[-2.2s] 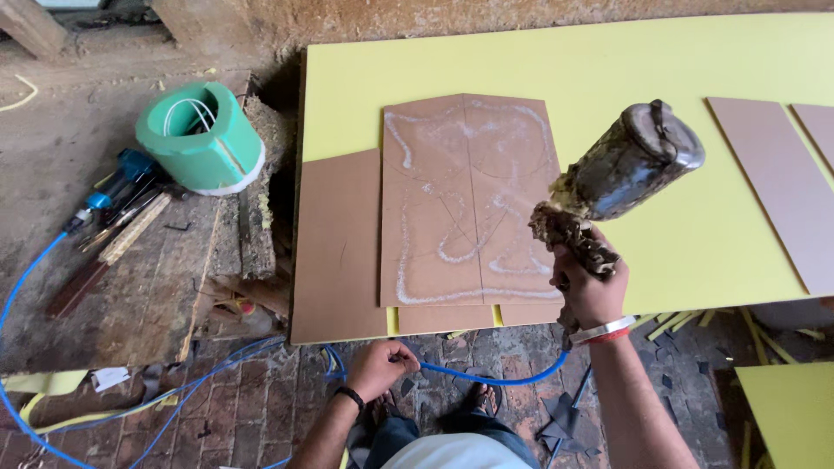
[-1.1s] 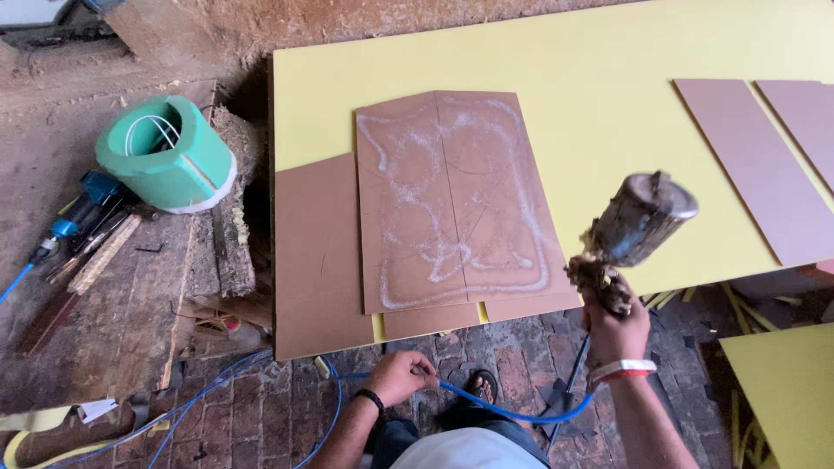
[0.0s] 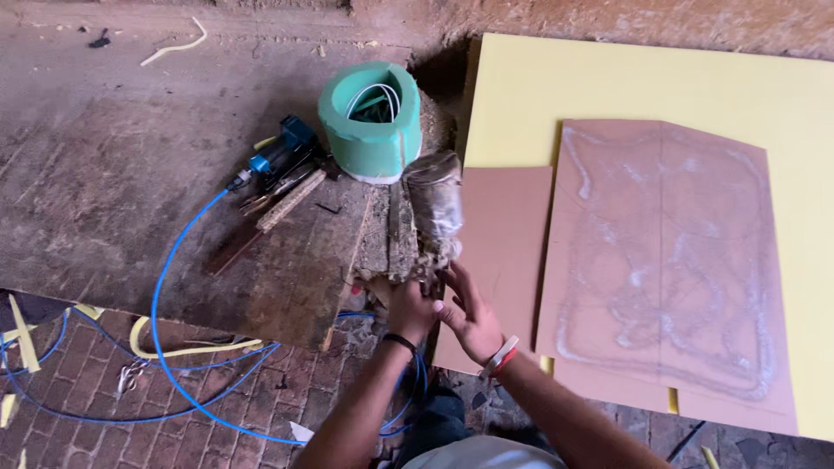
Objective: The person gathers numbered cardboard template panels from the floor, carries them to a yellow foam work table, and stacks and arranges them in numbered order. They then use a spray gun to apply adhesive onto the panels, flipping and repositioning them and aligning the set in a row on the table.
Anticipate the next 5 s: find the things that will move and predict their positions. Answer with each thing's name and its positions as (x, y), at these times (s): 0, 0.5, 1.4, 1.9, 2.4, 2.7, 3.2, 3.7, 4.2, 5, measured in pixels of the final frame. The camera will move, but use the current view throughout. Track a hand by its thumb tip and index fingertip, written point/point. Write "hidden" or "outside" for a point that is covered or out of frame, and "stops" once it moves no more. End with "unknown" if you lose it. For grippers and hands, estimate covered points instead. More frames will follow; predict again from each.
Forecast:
metal spray gun with cup: (434, 228) (393, 210) (391, 203) stops
wide peaked cardboard panel numbered 4: (662, 261) (662, 261) (654, 269) (656, 242) outside outside outside outside (820, 288) (822, 281)
left hand: (438, 293)/(430, 275) (378, 259)/(382, 251) (519, 339)/(519, 323) (522, 295)/(525, 291) outside outside (718, 346)/(694, 320) (683, 328)/(678, 322) (674, 337)/(662, 322) (685, 342)/(679, 324)
right hand: (437, 305)/(452, 261) (491, 317)/(494, 307) (743, 424)/(775, 408) (743, 413)/(762, 387) outside outside outside outside outside outside

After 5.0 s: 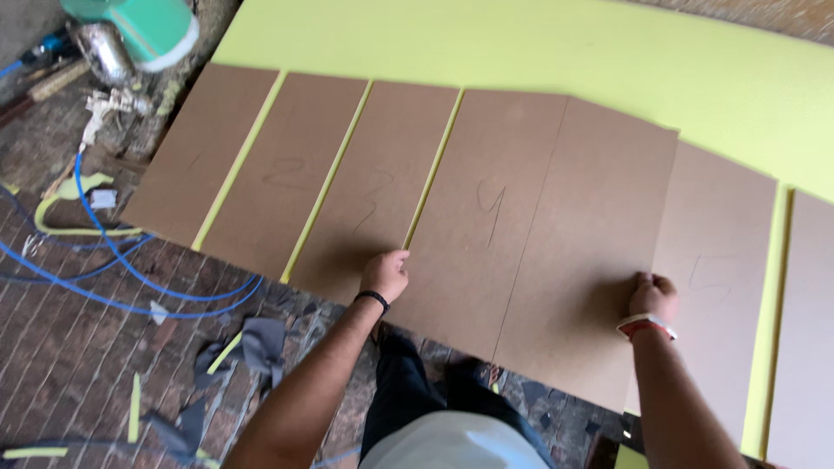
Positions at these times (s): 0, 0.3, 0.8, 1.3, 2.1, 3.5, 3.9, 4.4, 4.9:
wide peaked cardboard panel numbered 4: (532, 234) (533, 226) (524, 235) (521, 234) (525, 240) (515, 246) stops
narrow cardboard panel numbered 5: (714, 287) (714, 287) (714, 287) (714, 287) (714, 287) (714, 287) (762, 328) (784, 355) (790, 342)
left hand: (402, 269)/(405, 254) (377, 316)/(379, 316) (391, 320)/(390, 323) (388, 319)/(388, 320) (378, 329)/(375, 333) (515, 302)/(534, 242) (518, 274)/(497, 223) (494, 298)/(512, 233) (497, 297)/(517, 236)
right hand: (644, 270)/(644, 275) (643, 269)/(641, 272) (627, 271)/(637, 280) (626, 270)/(633, 279) (623, 283)/(633, 288) (560, 337)/(580, 297) (677, 375)/(727, 377) (674, 370)/(718, 371) (682, 364)/(688, 369)

